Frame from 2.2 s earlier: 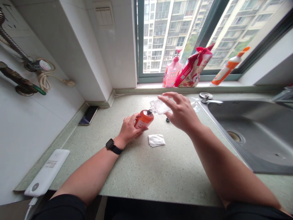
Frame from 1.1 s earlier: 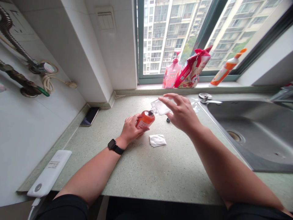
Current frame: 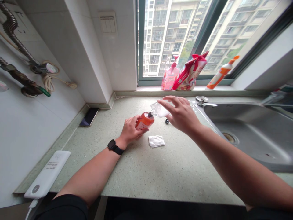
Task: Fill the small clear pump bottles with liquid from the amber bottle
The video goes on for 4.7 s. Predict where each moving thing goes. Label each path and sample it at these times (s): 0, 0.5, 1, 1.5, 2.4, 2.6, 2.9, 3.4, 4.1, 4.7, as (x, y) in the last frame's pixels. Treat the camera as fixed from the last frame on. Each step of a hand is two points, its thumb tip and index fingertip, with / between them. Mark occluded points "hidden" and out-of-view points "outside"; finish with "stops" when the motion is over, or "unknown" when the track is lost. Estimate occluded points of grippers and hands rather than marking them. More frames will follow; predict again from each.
small clear square bottle: (160, 109) (159, 110) (159, 109) (157, 109) (156, 108) (156, 108) (156, 108) (155, 108) (154, 108) (152, 107)
right hand: (167, 113)/(157, 102) (167, 112)/(157, 102) (167, 112)/(155, 102) (165, 111)/(153, 102) (165, 109)/(152, 102) (164, 109)/(151, 102) (164, 109)/(151, 102) (163, 107)/(151, 102) (162, 106)/(149, 102) (160, 105)/(148, 102)

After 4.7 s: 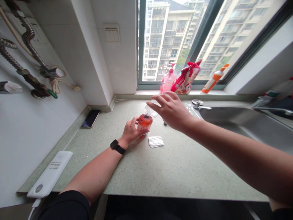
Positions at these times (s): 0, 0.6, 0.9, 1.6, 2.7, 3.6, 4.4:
small clear square bottle: (152, 109) (150, 109) (148, 109) (145, 109) stops
right hand: (159, 107)/(148, 105) (155, 107)/(146, 105) (153, 108)/(143, 105) (151, 107)/(140, 105) (147, 105)/(139, 106) (146, 106)/(138, 108) (148, 107)/(138, 107)

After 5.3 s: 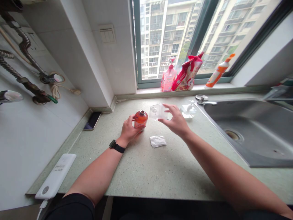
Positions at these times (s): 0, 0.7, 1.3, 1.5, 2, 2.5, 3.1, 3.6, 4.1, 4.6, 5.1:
small clear square bottle: (158, 112) (155, 123) (152, 127) (154, 128) (154, 128) (150, 128) (155, 130) (154, 133) (153, 132) (153, 131) (152, 129)
white pump head with tube: hidden (179, 123) (179, 123) (179, 123) (176, 119) (176, 121) (166, 128) (162, 131) (163, 130) (163, 130) (161, 128)
left hand: (145, 127)/(137, 117) (149, 132)/(144, 119) (152, 135)/(147, 123) (153, 136)/(147, 123) (153, 136)/(147, 121) (153, 135)/(147, 121) (155, 137)/(151, 122) (155, 138)/(152, 124) (153, 138)/(152, 124) (152, 136)/(152, 124) (150, 134)/(151, 123)
right hand: (158, 119)/(161, 105) (155, 131)/(157, 120) (170, 121)/(170, 114) (178, 126)/(179, 121) (173, 124)/(175, 119) (173, 124)/(174, 120) (163, 132)/(163, 127) (164, 131)/(160, 131) (159, 134)/(161, 130) (161, 137)/(160, 129) (166, 133)/(163, 123)

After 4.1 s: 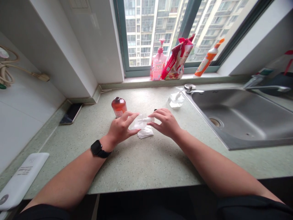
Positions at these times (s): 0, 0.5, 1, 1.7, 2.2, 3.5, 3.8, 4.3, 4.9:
small clear square bottle: (139, 122) (139, 121) (138, 119) (138, 118) (138, 120) (138, 123) (134, 111) (89, 101) (93, 107)
white pump head with tube: (149, 120) (149, 119) (147, 118) (146, 118) (144, 118) (148, 120) (137, 108) (85, 96) (90, 103)
left hand: (140, 128)/(138, 114) (138, 126)/(138, 113) (136, 125)/(137, 113) (136, 125)/(136, 112) (136, 125)/(136, 112) (141, 129)/(138, 115) (136, 124)/(124, 107) (101, 104)/(88, 98) (98, 111)/(86, 109)
right hand: (145, 124)/(148, 120) (147, 127)/(147, 118) (152, 122)/(149, 112) (147, 127)/(146, 113) (148, 127)/(144, 121) (147, 122)/(145, 120) (158, 115)/(159, 102) (154, 114)/(155, 104) (154, 114)/(155, 106)

